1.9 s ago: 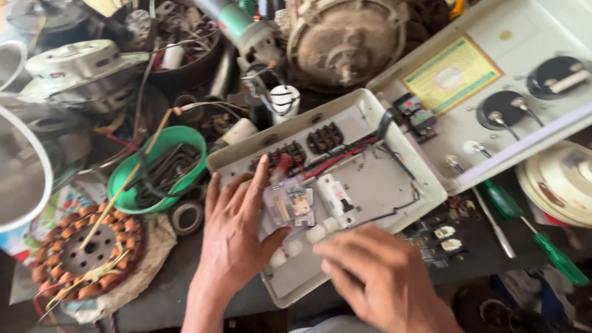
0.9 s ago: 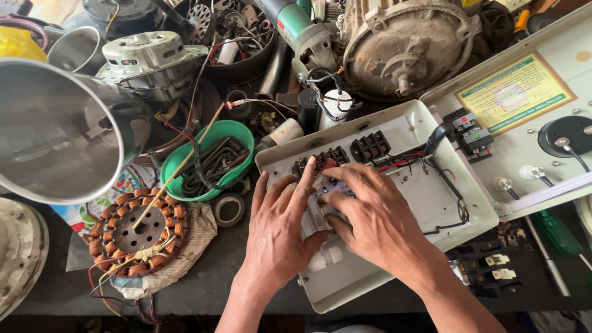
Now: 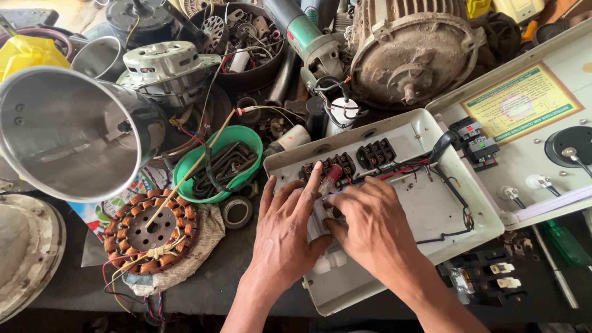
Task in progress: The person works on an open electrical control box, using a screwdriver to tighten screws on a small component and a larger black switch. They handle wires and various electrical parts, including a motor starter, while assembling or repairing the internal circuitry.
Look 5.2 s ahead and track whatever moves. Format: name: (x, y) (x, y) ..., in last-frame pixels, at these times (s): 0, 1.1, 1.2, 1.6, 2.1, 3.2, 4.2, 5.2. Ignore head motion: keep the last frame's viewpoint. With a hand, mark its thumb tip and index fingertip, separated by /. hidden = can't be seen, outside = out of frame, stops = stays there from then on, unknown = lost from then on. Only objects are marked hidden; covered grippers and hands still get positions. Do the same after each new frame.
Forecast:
small clear plastic parts box: (321, 213) (339, 215) stops
small cream plastic contact piece: hidden (359, 188) (361, 186) (342, 188) (334, 195) (334, 192) (333, 191) hidden
right hand: (334, 224)/(333, 200) (360, 193)/(359, 181) (360, 192)/(358, 179) (341, 192)/(344, 180) (345, 204)/(336, 187) (347, 200)/(336, 185) (344, 196)/(331, 177) (346, 187)/(332, 178)

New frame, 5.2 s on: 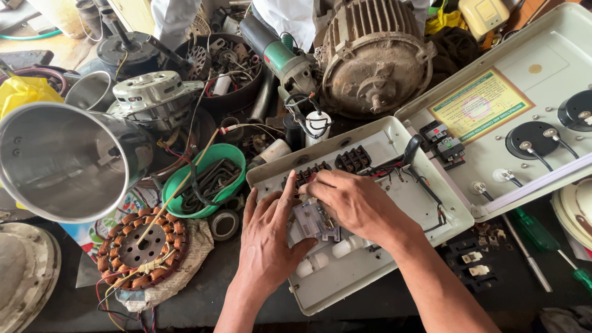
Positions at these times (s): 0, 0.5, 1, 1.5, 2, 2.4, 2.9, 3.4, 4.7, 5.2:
small cream plastic contact piece: hidden hidden hidden hidden (316, 199) (320, 204) (326, 211) (331, 215) stops
left hand: (314, 244)/(289, 171) (315, 246)/(291, 173) (311, 221)/(292, 158) (305, 205)/(304, 155) (305, 206)/(304, 159) (302, 202)/(302, 154) (306, 205)/(300, 152) (320, 239)/(303, 171) (314, 244)/(292, 172) (317, 245)/(295, 176)
right hand: (322, 194)/(309, 187) (321, 193)/(312, 188) (334, 193)/(308, 181) (334, 192)/(315, 183) (326, 199)/(326, 188) (324, 204)/(324, 194) (326, 200)/(326, 180) (388, 192)/(383, 174) (319, 217)/(324, 221) (328, 227)/(324, 220)

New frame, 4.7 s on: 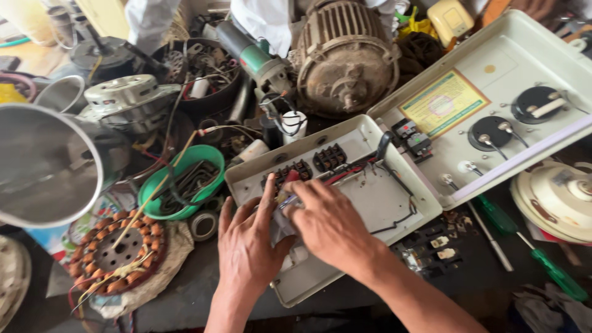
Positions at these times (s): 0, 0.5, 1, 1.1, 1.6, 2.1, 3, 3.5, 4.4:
long green-handled screwdriver: (536, 253) (536, 253) (536, 253) (551, 249) (590, 288) (512, 257) (357, 252) (341, 212) (272, 135)
small clear plastic parts box: (286, 216) (289, 217) (296, 217) (299, 218) (297, 219) (299, 216) (294, 216) stops
right hand: (296, 213)/(302, 216) (304, 221)/(301, 215) (537, 246)/(543, 233) (541, 250)/(548, 238) (579, 293)/outside (486, 252)/(497, 228) (373, 272)/(399, 259) (358, 219)/(362, 173) (269, 127)/(262, 81)

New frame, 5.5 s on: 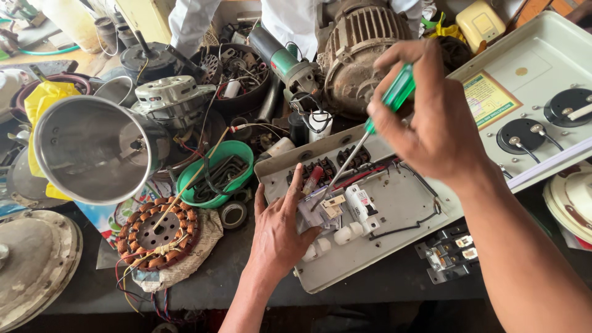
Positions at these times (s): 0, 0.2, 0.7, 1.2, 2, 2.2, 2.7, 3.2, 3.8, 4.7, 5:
long green-handled screwdriver: (373, 125) (388, 113) (372, 130) (373, 127) (343, 98) (357, 121) (419, 206) (404, 212) (402, 209) (412, 210) (391, 204)
right hand: (374, 99)/(389, 64) (391, 89)/(408, 54) (370, 104)/(388, 68) (376, 106)/(394, 72) (333, 109)/(348, 57) (338, 154)/(341, 135) (373, 206)/(393, 189) (366, 214)/(381, 198) (365, 212)/(382, 196) (374, 213)/(391, 196) (358, 206)/(370, 190)

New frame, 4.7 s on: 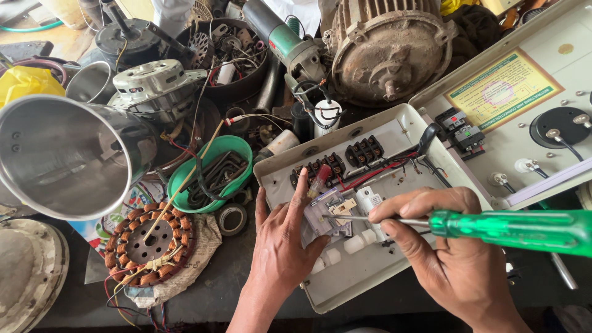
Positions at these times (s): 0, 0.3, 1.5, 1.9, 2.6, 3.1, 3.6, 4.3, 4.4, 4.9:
long green-handled screwdriver: (438, 223) (412, 216) (362, 113) (380, 132) (419, 203) outside outside (558, 234) stops
right hand: (392, 227)/(413, 209) (373, 219)/(389, 203) (337, 145)/(343, 112) (350, 155)/(366, 120) (372, 204)/(391, 180) (520, 224)/(520, 212) outside (554, 208)/(561, 183) (492, 214)/(493, 189) (335, 229)/(330, 206)

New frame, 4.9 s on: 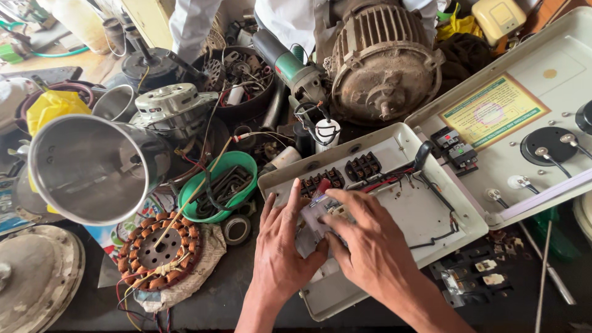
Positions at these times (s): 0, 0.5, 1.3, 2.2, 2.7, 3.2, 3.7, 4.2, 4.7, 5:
small clear plastic parts box: (320, 216) (322, 218) (358, 246) (361, 259) (327, 266) (316, 259) (321, 254) stops
tester screwdriver with red cap: (321, 190) (321, 190) (321, 190) (321, 190) (314, 207) (339, 205) (409, 295) (387, 285) (377, 280) (376, 277)
small cream plastic contact piece: hidden hidden (370, 241) (369, 248) (342, 253) (332, 249) (337, 244) stops
left hand: (323, 242)/(295, 178) (326, 245)/(287, 190) (307, 245)/(345, 217) (330, 264)/(360, 224) (296, 264)/(320, 224) (285, 254)/(309, 218) (288, 248)/(313, 214) (289, 247)/(315, 214) stops
right hand: (332, 238)/(327, 216) (333, 212)/(331, 181) (368, 227)/(350, 205) (381, 284)/(370, 266) (333, 197)/(319, 180) (343, 211)/(337, 196) (424, 314)/(423, 292) (389, 293)/(391, 281) (384, 291)/(384, 279) (383, 288)/(385, 275)

